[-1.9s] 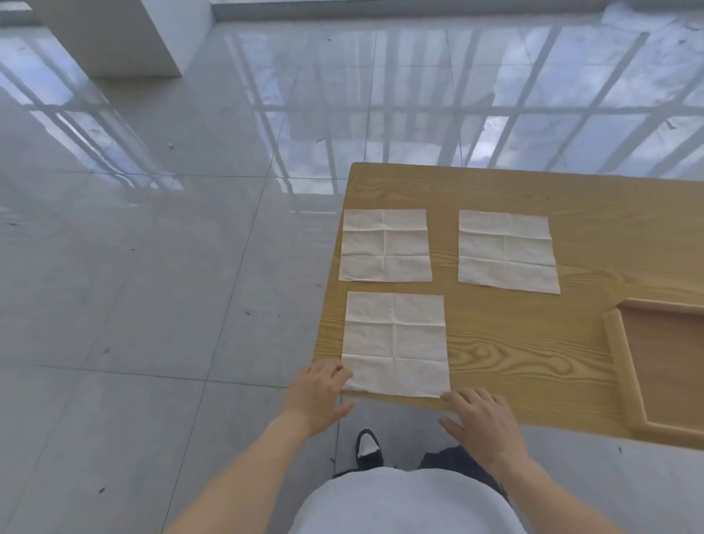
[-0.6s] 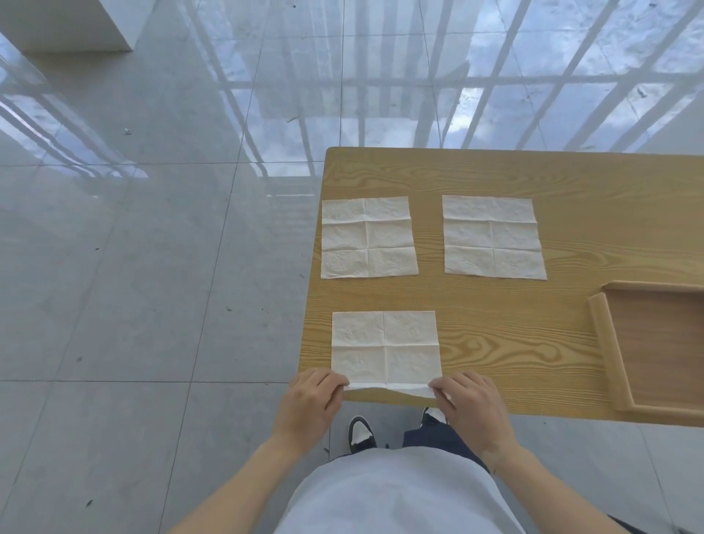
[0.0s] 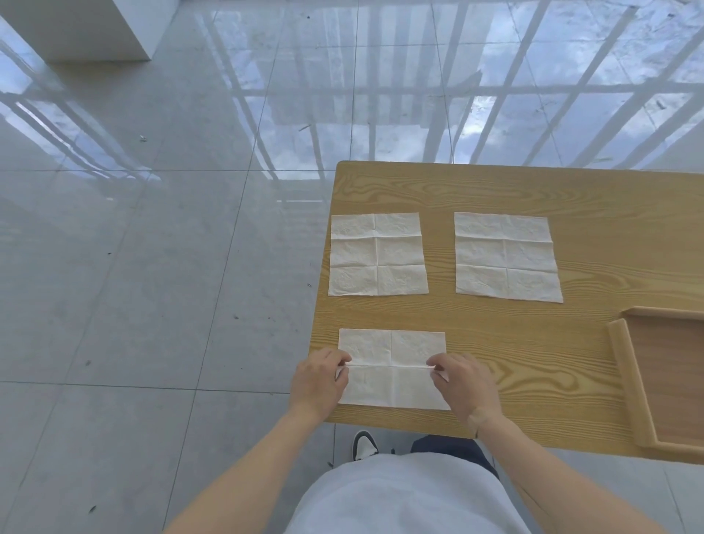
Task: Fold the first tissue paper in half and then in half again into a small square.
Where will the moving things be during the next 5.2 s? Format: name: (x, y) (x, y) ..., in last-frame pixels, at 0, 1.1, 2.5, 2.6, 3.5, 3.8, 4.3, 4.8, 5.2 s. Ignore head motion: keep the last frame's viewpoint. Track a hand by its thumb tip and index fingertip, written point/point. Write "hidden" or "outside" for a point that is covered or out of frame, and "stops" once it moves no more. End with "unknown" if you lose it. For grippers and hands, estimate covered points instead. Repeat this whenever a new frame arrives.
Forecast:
white tissue paper: (392, 369) (396, 370) (410, 377) (409, 377) (408, 379) (403, 379) (403, 379) (400, 377) (413, 373)
left hand: (343, 364)/(349, 357) (355, 358)/(355, 358) (412, 399)/(399, 355) (415, 401)/(398, 357) (366, 389)/(352, 353) (365, 380)/(351, 342) (359, 374)/(360, 350) (354, 365)/(354, 362) (390, 355)/(383, 347)
right hand: (434, 366)/(428, 358) (434, 366)/(434, 367) (414, 399)/(424, 360) (411, 403)/(420, 361) (454, 402)/(470, 366) (465, 395)/(482, 362) (472, 393)/(489, 360) stops

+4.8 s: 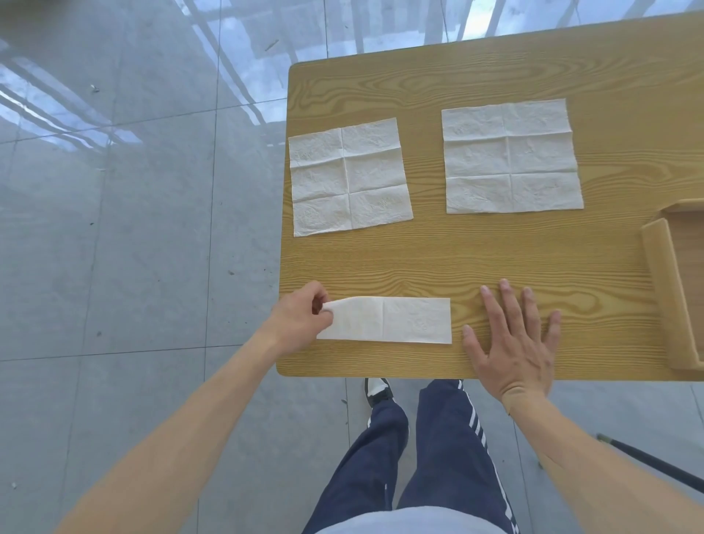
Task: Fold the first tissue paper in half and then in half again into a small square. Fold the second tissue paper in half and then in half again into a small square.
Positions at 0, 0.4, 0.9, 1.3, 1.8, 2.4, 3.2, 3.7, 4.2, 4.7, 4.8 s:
white tissue paper: (384, 319) (395, 314) (414, 318) (413, 317) (403, 316) (460, 291) (481, 284) stops
white tissue paper: (510, 156) (510, 156) (510, 156) (510, 156) (510, 156) (510, 156) (510, 156) (510, 156) (508, 156) (514, 167) (516, 173)
left hand: (329, 311)/(327, 309) (363, 297)/(355, 288) (427, 312)/(416, 301) (406, 317)/(399, 313) (378, 323)/(379, 306) (435, 300)/(435, 278) (464, 281)/(460, 260) (449, 249)/(442, 238) (461, 209)/(462, 191) (465, 211)/(461, 215) (465, 215)/(463, 218)
right hand: (469, 328)/(489, 288) (470, 328)/(490, 289) (469, 328)/(489, 288) (470, 327)/(488, 290) (420, 331)/(422, 308) (481, 305)/(483, 277) (531, 284)/(525, 262) (562, 252)/(555, 248) (565, 213)/(561, 193) (565, 224)/(567, 217) (565, 231)/(568, 224)

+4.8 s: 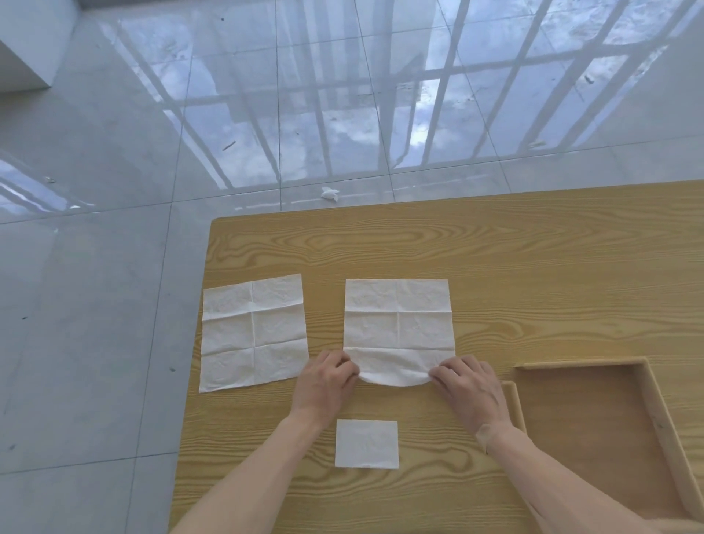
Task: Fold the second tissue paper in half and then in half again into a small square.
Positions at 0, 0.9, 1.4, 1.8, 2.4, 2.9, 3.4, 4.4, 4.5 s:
white tissue paper: (398, 331) (393, 354) (394, 355) (392, 355) (392, 356) (391, 346) (392, 345) (394, 352) (394, 351)
left hand: (353, 375)/(352, 377) (351, 381)/(351, 374) (345, 362)/(347, 364) (337, 359)/(338, 359) (346, 360)/(343, 356) (342, 339)/(342, 340) (339, 356)/(339, 357) (397, 361)/(385, 327) (397, 362)/(385, 327)
right hand: (439, 388)/(439, 385) (435, 385)/(436, 382) (443, 358)/(440, 354) (447, 358)/(446, 349) (438, 367)/(438, 356) (442, 343)/(442, 344) (445, 367)/(446, 363) (396, 362)/(405, 330) (398, 362)/(406, 329)

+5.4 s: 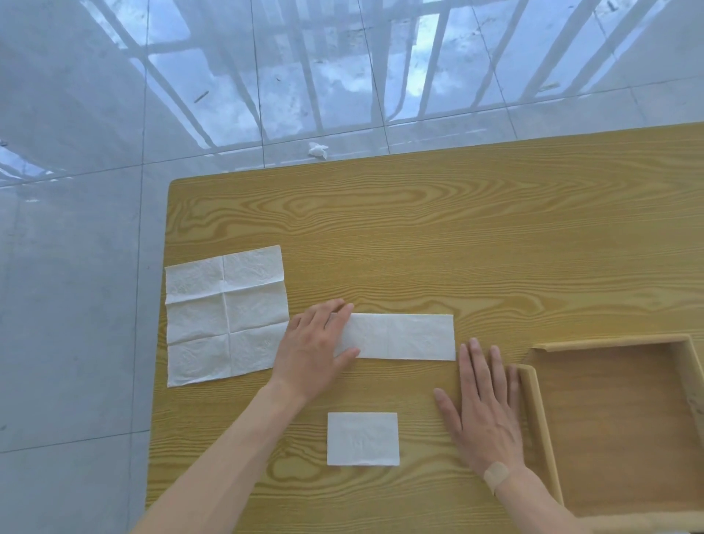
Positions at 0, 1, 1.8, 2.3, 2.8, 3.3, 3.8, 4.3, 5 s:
white tissue paper: (396, 337) (394, 339) (435, 336) (418, 335) (416, 339) (401, 329) (386, 333) (385, 365) (364, 444)
left hand: (356, 347)/(346, 305) (351, 333)/(352, 300) (448, 324)/(436, 303) (393, 330)/(386, 308) (388, 334)/(388, 317) (372, 330)/(371, 325) (360, 330)/(360, 328) (360, 366)/(362, 366) (335, 439)/(334, 438)
right hand: (441, 392)/(467, 350) (442, 417)/(466, 376) (440, 419)/(468, 374) (447, 367)/(466, 340) (429, 344)/(436, 319) (422, 340)/(423, 333) (410, 343)/(411, 334) (406, 372)/(410, 363) (392, 449)/(397, 443)

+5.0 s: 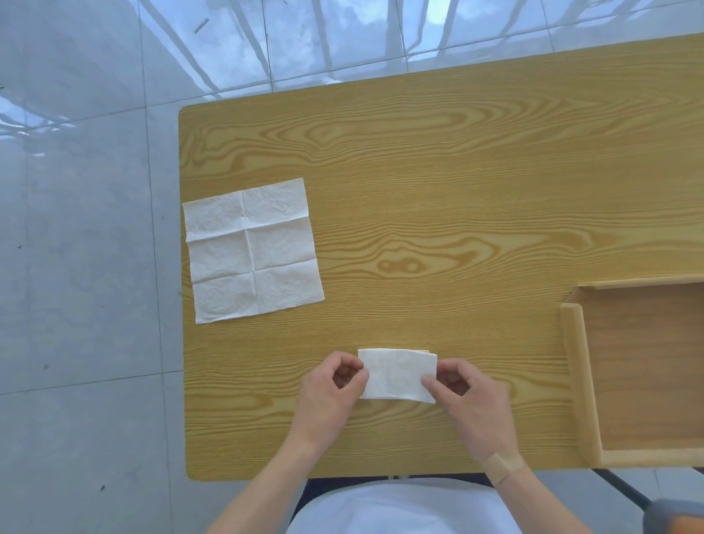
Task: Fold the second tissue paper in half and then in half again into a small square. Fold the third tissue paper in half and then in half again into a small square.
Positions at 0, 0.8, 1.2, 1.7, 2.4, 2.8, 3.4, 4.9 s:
white tissue paper: (397, 375) (396, 379) (395, 378) (394, 377) (408, 321) (408, 310) stops
left hand: (366, 372)/(365, 371) (361, 376)/(361, 377) (362, 377)/(361, 377) (361, 372)/(356, 365) (380, 331)/(379, 310) (380, 325)/(378, 300) (321, 397)/(308, 367) (212, 321)/(211, 303)
right hand: (424, 382)/(430, 376) (420, 384)/(427, 382) (419, 381)/(429, 379) (420, 385)/(436, 358) (435, 340)/(439, 312) (435, 332)/(438, 298) (427, 369)/(429, 349) (305, 312)/(299, 292)

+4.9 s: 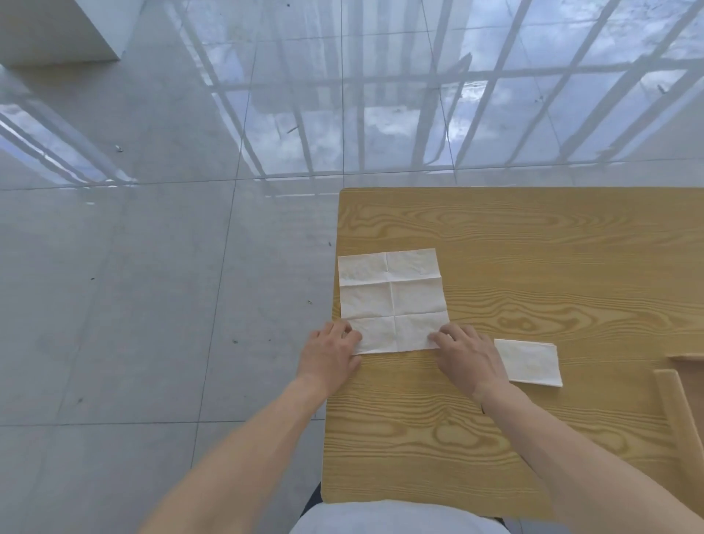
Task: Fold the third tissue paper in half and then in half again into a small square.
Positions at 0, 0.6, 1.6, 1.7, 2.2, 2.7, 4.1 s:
white tissue paper: (393, 301) (403, 333) (409, 351) stops
left hand: (359, 352)/(356, 337) (362, 371)/(360, 373) (365, 361)/(365, 357) (362, 356)/(362, 354) (357, 350)/(357, 346) (410, 391)/(404, 357) (376, 354)/(371, 343)
right hand: (441, 354)/(432, 337) (453, 388)/(454, 388) (455, 358)/(454, 360) (455, 358)/(454, 358) (457, 358)/(457, 348) (426, 396)/(426, 362) (450, 359)/(451, 348)

